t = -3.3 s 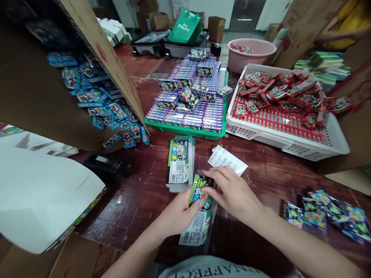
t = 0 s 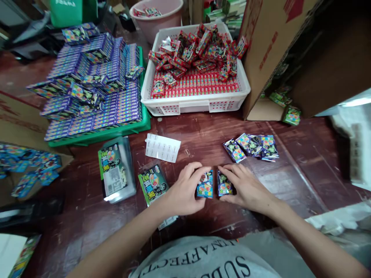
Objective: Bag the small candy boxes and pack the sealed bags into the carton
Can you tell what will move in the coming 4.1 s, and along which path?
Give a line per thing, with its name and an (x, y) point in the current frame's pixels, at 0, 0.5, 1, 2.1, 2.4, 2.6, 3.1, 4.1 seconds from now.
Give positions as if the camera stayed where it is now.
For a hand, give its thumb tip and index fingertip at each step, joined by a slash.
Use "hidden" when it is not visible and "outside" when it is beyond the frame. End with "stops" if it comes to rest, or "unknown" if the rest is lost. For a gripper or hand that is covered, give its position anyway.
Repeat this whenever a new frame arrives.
green printed plastic candy bag: (157, 193) (157, 193) (157, 193) (176, 188) (178, 184) (175, 181) (181, 183) (186, 185)
blue candy box: (204, 185) (212, 188) (201, 196) (216, 180) (211, 184) (212, 181) (206, 181) hidden
purple candy box: (224, 183) (220, 184) (214, 194) (229, 185) (222, 187) (224, 187) (216, 180) (218, 185)
left hand: (203, 196)/(211, 168) (205, 212)/(213, 183) (203, 213)/(204, 180) (178, 198)/(183, 171) (181, 197)/(185, 171) (179, 193)/(181, 167) (183, 198)/(187, 171) (187, 198)/(192, 172)
right hand: (221, 195)/(216, 168) (222, 194)/(212, 170) (214, 207)/(206, 173) (220, 194)/(220, 168) (215, 197)/(211, 173) (217, 192)/(215, 169) (222, 197)/(215, 166) (226, 194)/(215, 171)

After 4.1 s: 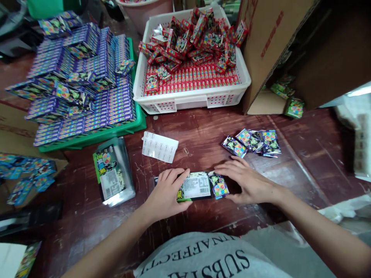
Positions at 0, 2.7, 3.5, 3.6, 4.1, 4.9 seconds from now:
red candy box: hidden hidden (247, 177) (248, 181) (250, 186) (252, 191)
green candy box: hidden hidden (299, 162) (268, 182) (288, 188) (268, 194)
left hand: (187, 199)/(191, 172) (243, 184)/(241, 166) (241, 188)/(252, 163) (244, 189)/(250, 168) (245, 192)/(250, 190) (249, 205)/(258, 171)

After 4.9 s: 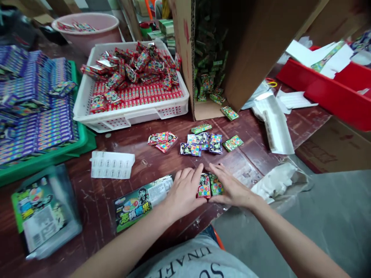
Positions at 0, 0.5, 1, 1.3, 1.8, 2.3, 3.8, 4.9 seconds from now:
green printed plastic candy bag: (145, 202) (149, 205) (150, 210) (145, 213) (140, 211) (150, 223) (141, 230) (143, 228)
red candy box: (203, 186) (180, 181) (168, 198) hidden hidden hidden hidden hidden
green candy box: (216, 185) (192, 186) (178, 195) (171, 191) (154, 194) hidden hidden hidden
left hand: (205, 201)/(204, 167) (156, 217)/(155, 187) (154, 224)/(152, 193) (149, 227)/(150, 195) (142, 220)/(134, 192) (122, 210)/(122, 195) (110, 205)/(115, 204) (110, 206)/(117, 203)
right hand: (212, 204)/(210, 167) (187, 194)/(186, 168) (187, 211)/(173, 180) (180, 204)/(165, 181) (165, 210)/(147, 184) (141, 196)/(137, 191) (123, 200)/(131, 199) (132, 202)/(131, 201)

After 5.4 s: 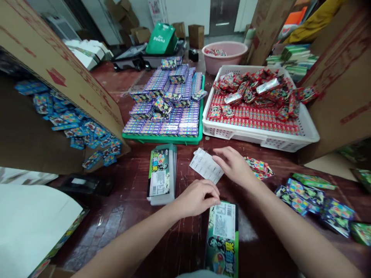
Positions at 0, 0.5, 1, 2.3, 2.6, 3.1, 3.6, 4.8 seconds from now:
green printed plastic candy bag: (223, 238) (221, 235) (224, 238) (220, 195) (228, 232) (229, 241) (228, 242) (235, 251)
left hand: (220, 204)/(220, 207) (213, 199)/(213, 199) (220, 204)/(223, 207) (210, 217)/(201, 200) (228, 234)/(216, 197) (223, 213)/(223, 213) (230, 214)/(230, 214) (236, 239)/(238, 227)
right hand: (215, 161)/(214, 154) (202, 163)/(203, 164) (234, 203)/(222, 186) (269, 205)/(289, 186) (247, 215)/(258, 186) (245, 223)/(255, 196) (250, 220)/(255, 197) (248, 237)/(246, 227)

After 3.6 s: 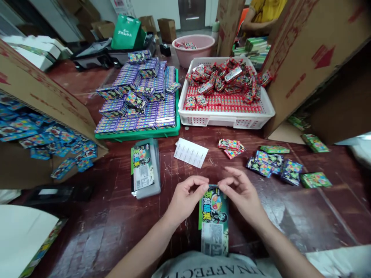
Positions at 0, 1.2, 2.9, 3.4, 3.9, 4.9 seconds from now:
green printed plastic candy bag: (214, 219) (214, 236) hidden hidden (71, 244) (71, 244)
green printed plastic candy bag: hidden hidden hidden hidden (181, 185) (190, 222)
left hand: (207, 188)/(207, 188) (211, 206)/(213, 196) unknown
right hand: (223, 189)/(226, 170) (222, 202)/(220, 195) unknown

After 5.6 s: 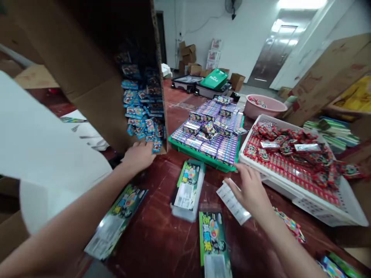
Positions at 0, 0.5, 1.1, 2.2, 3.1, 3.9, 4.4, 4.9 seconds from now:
green printed plastic candy bag: (215, 245) (215, 245) (215, 245) (215, 245) (215, 245) (215, 245) (225, 258) (225, 249)
red candy box: (288, 222) (288, 222) (288, 222) (288, 222) outside outside hidden hidden
green candy box: (343, 265) (343, 265) (343, 265) (343, 265) outside outside outside outside
blue candy box: hidden hidden (290, 275) outside outside outside outside outside
right hand: (227, 181)/(232, 167) (210, 142)/(208, 126) outside outside outside outside outside/(283, 257) outside/(272, 260)

